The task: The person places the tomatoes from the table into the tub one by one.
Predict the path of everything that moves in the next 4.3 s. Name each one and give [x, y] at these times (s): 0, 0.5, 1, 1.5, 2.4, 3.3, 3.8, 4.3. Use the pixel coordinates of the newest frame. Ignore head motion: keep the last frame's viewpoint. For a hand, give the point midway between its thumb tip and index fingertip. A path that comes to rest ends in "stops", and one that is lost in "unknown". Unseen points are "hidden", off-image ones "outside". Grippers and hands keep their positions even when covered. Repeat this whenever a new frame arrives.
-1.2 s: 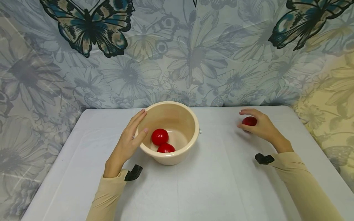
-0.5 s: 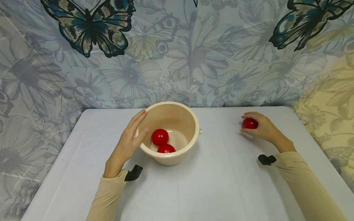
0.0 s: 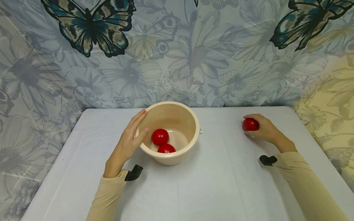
red tomato: [251, 125] [249, 125] [247, 122] [243, 119] [234, 115] [222, 114] [213, 114] [205, 112]
right hand: [250, 125] [249, 125] [246, 121] [243, 120] [233, 117] [220, 117] [211, 116] [203, 114]

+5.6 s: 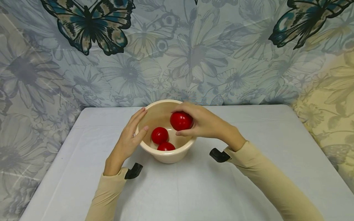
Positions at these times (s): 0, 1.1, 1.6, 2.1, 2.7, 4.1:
red tomato: [181, 121] [173, 127] [172, 128] [172, 131] stops
right hand: [179, 124] [173, 130] [172, 132] [174, 135] [173, 134] [171, 129]

